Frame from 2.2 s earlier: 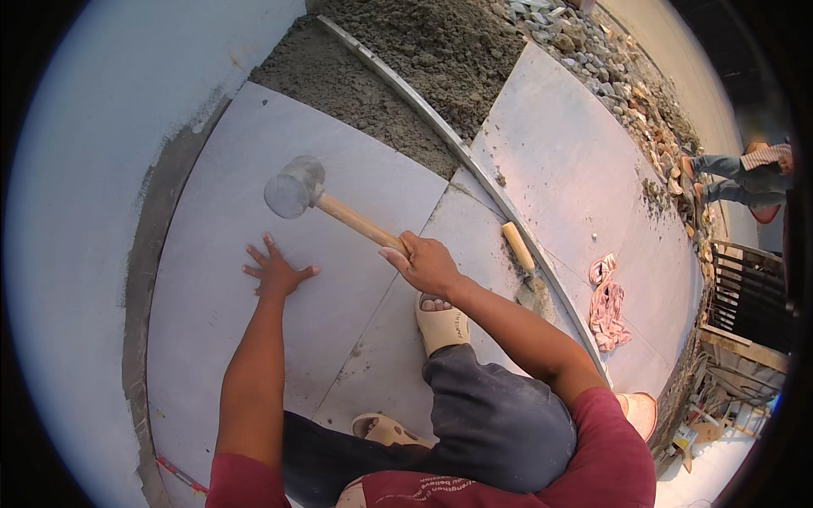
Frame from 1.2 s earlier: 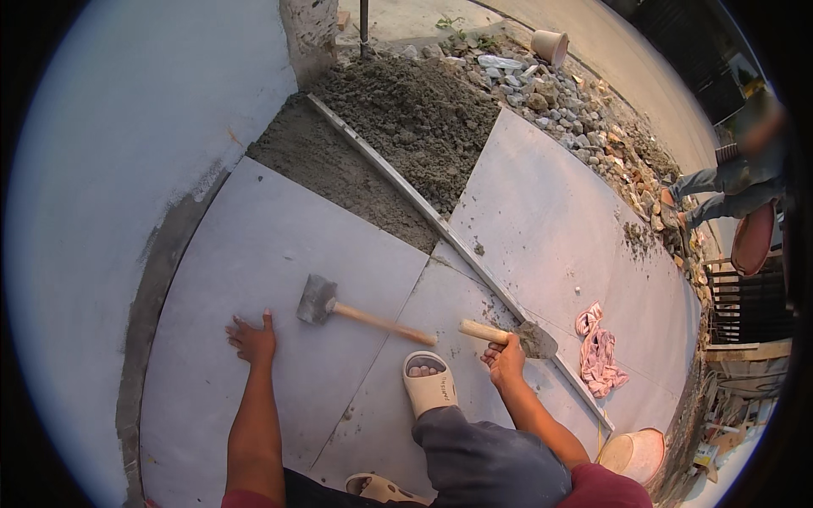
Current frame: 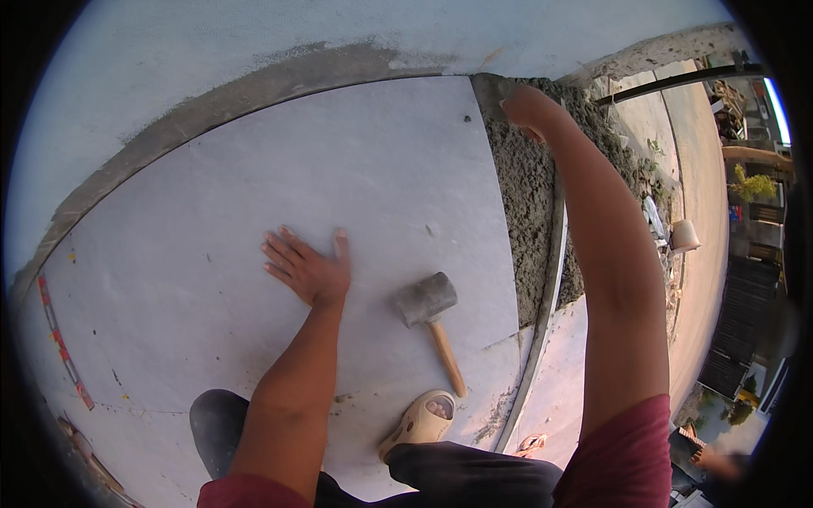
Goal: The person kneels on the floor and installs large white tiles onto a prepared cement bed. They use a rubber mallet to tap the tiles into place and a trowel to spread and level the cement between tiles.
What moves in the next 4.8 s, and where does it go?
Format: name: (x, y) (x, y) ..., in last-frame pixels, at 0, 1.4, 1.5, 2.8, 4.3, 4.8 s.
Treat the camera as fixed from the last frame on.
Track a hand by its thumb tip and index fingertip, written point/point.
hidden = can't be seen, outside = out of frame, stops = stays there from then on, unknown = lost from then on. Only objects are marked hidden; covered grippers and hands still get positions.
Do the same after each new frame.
steel trowel with wooden handle: (498, 99) (557, 363) (548, 381) (522, 436) stops
right hand: (503, 102)/(513, 106) (547, 388)/(550, 390) (535, 402)/(536, 404) outside outside (529, 491)/(530, 479)

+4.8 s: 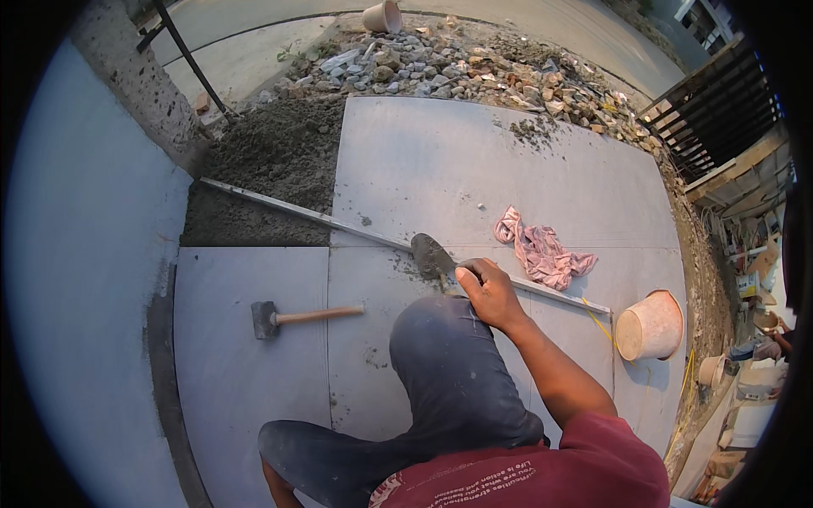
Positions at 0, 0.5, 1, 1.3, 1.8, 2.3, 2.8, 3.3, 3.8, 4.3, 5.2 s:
rubber mallet with wooden handle: (285, 319) (285, 319) (285, 319) (285, 319) (285, 319) (285, 319) (285, 319) (285, 319) (278, 318) (319, 297) hidden
steel trowel with wooden handle: (438, 265) (438, 265) (438, 265) (438, 265) (438, 265) (438, 265) (438, 261) (457, 234) (318, 288) (349, 261) hidden
long aluminium straightedge: (400, 248) (357, 232) (356, 229) (384, 190) (442, 154) (478, 165) (352, 155) stops
left hand: (262, 445)/(275, 437) outside outside outside outside outside (246, 455)/(247, 462) (265, 394)/(240, 403) (281, 388)/(241, 400) (281, 385)/(241, 398) (208, 302)/(207, 312)
right hand: (452, 285)/(458, 273) (383, 252)/(391, 238) (393, 251)/(397, 242) (426, 222)/(432, 216) (475, 185)/(483, 181) (532, 209)/(535, 203) (442, 295)/(449, 294) (476, 265)/(486, 265) (365, 313)/(365, 293) (398, 279)/(394, 266) (413, 186)/(415, 173)

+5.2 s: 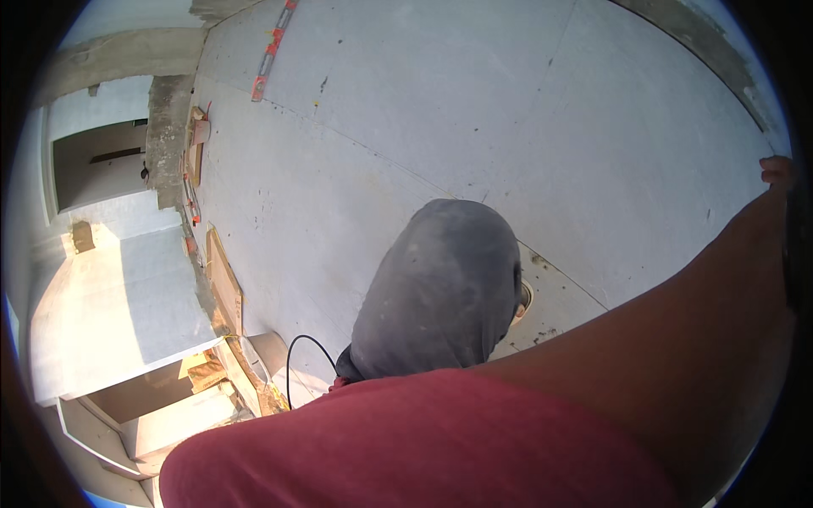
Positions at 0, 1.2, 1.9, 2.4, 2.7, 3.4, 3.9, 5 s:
rubber mallet with wooden handle: hidden (733, 340) (758, 336) (735, 335) (667, 340) (768, 201) hidden hidden
left hand: (742, 209)/(726, 175) (610, 314)/(638, 231) (608, 309)/(633, 226) (601, 288)/(634, 212) (586, 257)/(607, 174) (592, 247)/(603, 162) (614, 233)/(628, 147) (625, 237)/(637, 154)
right hand: (634, 435)/(639, 440) (702, 383)/(687, 392) (708, 384)/(686, 391) (691, 392)/(674, 388) (660, 368)/(657, 380) (745, 309)/(724, 319) (765, 262)/(747, 274) (763, 187)/(741, 196)

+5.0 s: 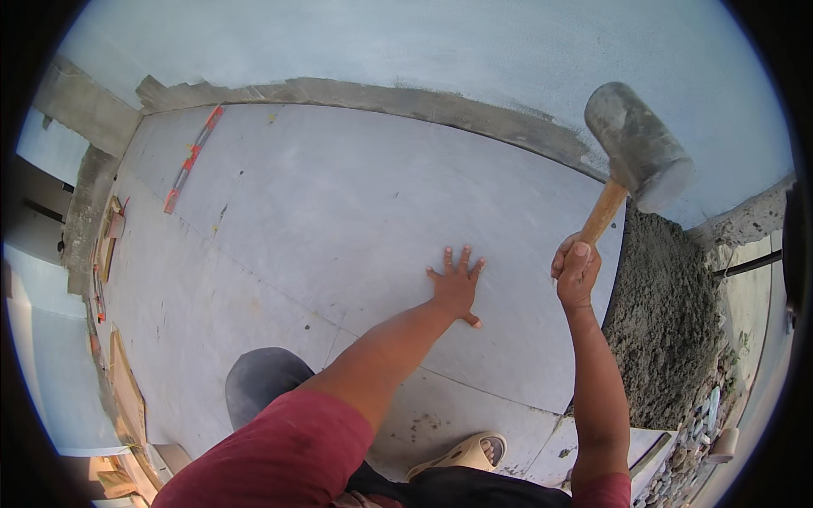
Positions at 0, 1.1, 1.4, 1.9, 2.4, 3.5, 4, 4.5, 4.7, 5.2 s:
rubber mallet with wooden handle: (615, 190) (573, 232) (609, 282) (699, 397) (582, 411) (524, 312) (527, 251) (521, 202) (589, 132) (676, 217)
right hand: (577, 237)/(564, 255) (568, 290)/(563, 315) (590, 313)/(578, 324) (617, 409)/(594, 404) (549, 415)/(546, 418) (541, 358)/(545, 371) (548, 296)/(550, 312) (538, 239)/(539, 263) (578, 227)/(565, 250) (622, 279)/(601, 297)

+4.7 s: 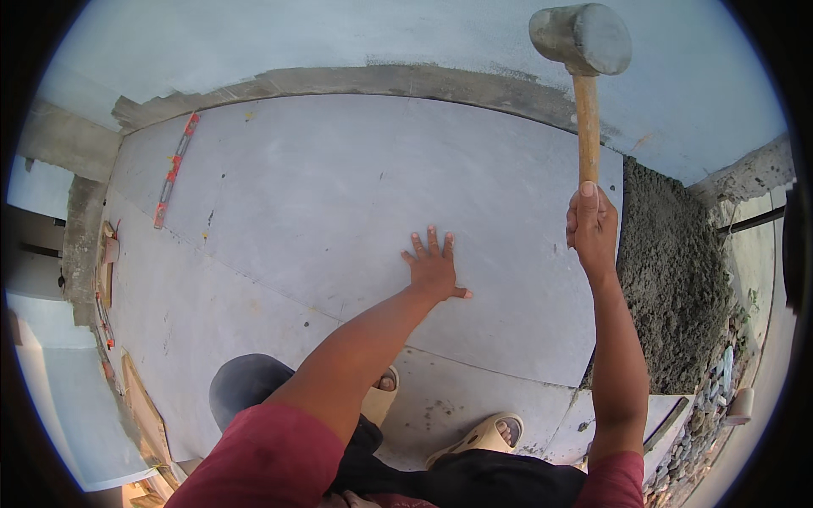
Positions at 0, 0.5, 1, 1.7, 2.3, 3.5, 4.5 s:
rubber mallet with wooden handle: (586, 86) (687, 174) (669, 255) (604, 283) (660, 281) (554, 348) (508, 267)
right hand: (584, 190)/(572, 216) (637, 244)/(615, 264) (626, 292)/(612, 302) (592, 359)/(588, 376) (624, 360)/(601, 376) (561, 385)/(565, 389) (540, 316)/(546, 331)

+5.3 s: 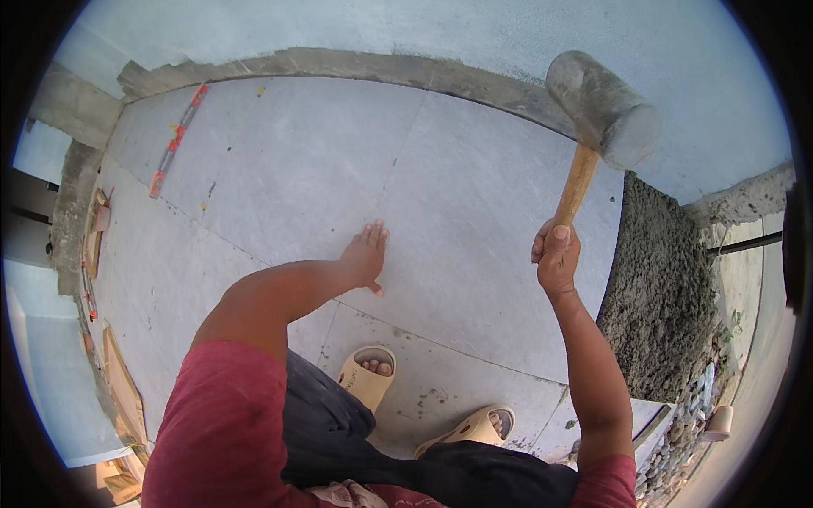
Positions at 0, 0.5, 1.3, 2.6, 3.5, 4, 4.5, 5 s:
rubber mallet with wooden handle: (587, 154) (687, 273) (630, 252) (613, 180) (611, 156) (644, 225) (611, 233) (613, 284)
left hand: (378, 295)/(380, 231) (420, 288)/(425, 222) (442, 274)/(458, 207) (455, 282)/(459, 208) (459, 283)/(458, 209) (458, 283)/(457, 207) (445, 283)/(451, 208) (449, 278)/(455, 205)
right hand: (558, 220)/(543, 235) (611, 319)/(590, 329) (623, 336)/(608, 352) (595, 235)/(586, 249) (572, 207)/(562, 224) (601, 259)/(590, 273) (594, 276)/(591, 285) (593, 321)/(587, 338)

